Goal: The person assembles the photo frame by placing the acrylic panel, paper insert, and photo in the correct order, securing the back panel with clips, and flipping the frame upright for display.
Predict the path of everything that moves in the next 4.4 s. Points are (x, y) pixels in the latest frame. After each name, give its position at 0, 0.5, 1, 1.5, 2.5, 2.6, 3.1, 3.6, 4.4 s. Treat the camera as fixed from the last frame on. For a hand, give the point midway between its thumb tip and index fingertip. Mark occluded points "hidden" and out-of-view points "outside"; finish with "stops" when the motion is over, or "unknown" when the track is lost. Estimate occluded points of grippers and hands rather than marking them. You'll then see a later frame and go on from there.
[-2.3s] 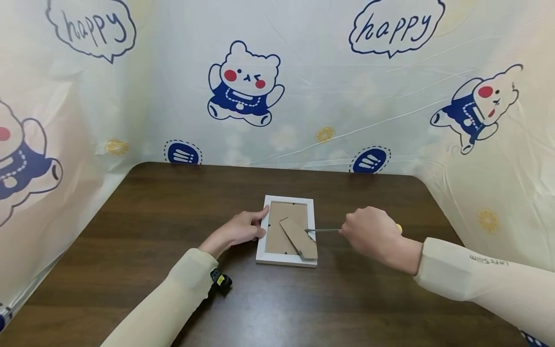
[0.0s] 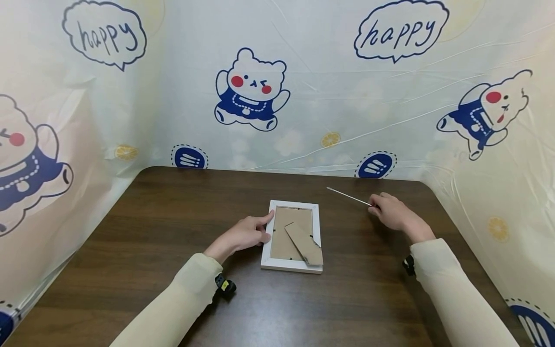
left hand: (264, 225) (264, 224) (264, 224) (264, 224) (259, 229) (260, 232) (261, 243) (264, 248) (266, 246)
right hand: (362, 209) (362, 210) (362, 211) (360, 211) (317, 198) (315, 198) (310, 202) (309, 205) (305, 208)

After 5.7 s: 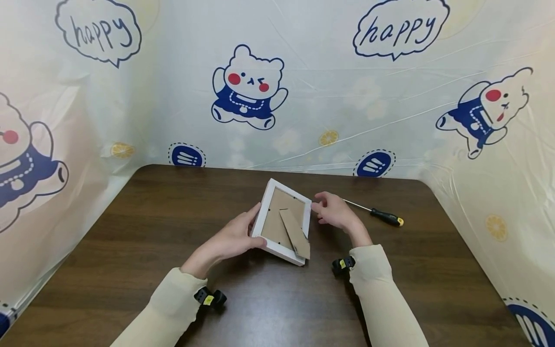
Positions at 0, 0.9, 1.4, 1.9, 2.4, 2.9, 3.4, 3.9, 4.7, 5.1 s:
white wooden photo frame: (284, 221) (273, 211) (268, 208) (270, 207) (274, 207) (284, 206) (291, 211) (292, 215) (290, 219) (289, 221)
left hand: (257, 220) (249, 206) (252, 205) (257, 209) (267, 215) (276, 223) (285, 233) (289, 240) (281, 240) (273, 236)
right hand: (305, 201) (304, 196) (304, 196) (303, 194) (302, 185) (301, 182) (301, 181) (303, 186) (307, 193) (308, 196)

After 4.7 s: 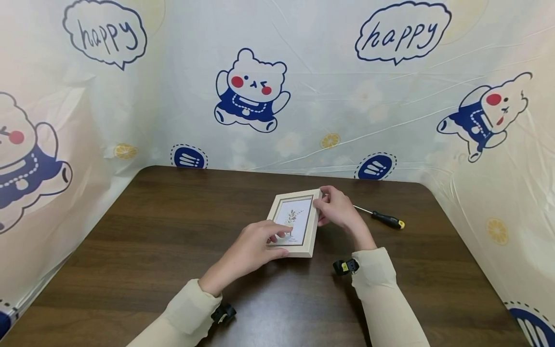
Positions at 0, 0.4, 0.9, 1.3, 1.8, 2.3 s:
left hand: (283, 242) (276, 238) (268, 237) (265, 239) stops
right hand: (308, 196) (310, 198) (310, 201) (309, 203) (308, 205) (308, 208)

